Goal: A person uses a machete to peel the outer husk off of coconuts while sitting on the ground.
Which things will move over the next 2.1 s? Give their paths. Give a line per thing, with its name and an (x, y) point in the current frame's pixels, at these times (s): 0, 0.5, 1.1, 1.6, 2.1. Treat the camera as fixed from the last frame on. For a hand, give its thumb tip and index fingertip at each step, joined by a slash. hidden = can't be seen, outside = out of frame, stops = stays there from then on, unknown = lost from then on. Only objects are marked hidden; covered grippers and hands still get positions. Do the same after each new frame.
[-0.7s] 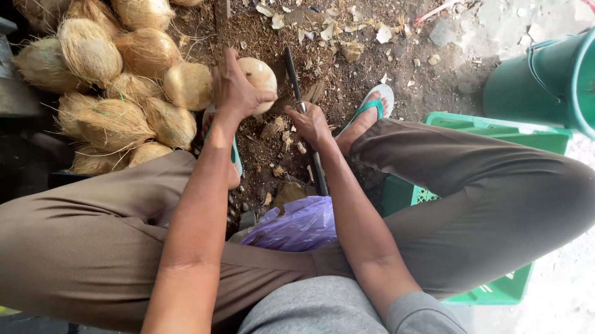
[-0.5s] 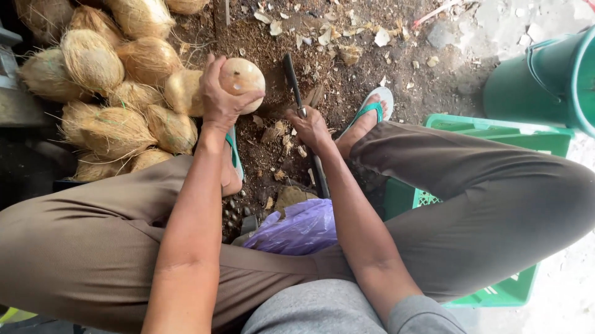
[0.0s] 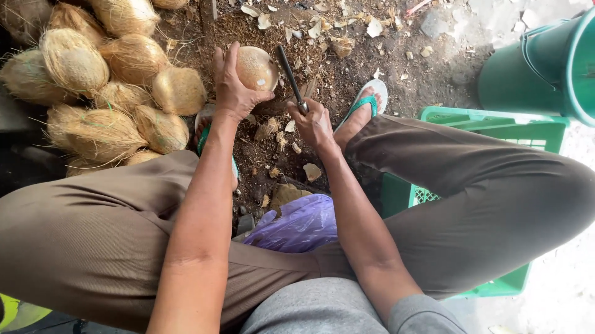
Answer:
dark metal machete: (292, 81) (278, 73) (299, 57) (282, 51) (298, 53)
right hand: (290, 103)/(295, 114) (285, 98)/(289, 110) (294, 86)/(299, 98) (285, 80)/(298, 96) (293, 82)/(298, 94)

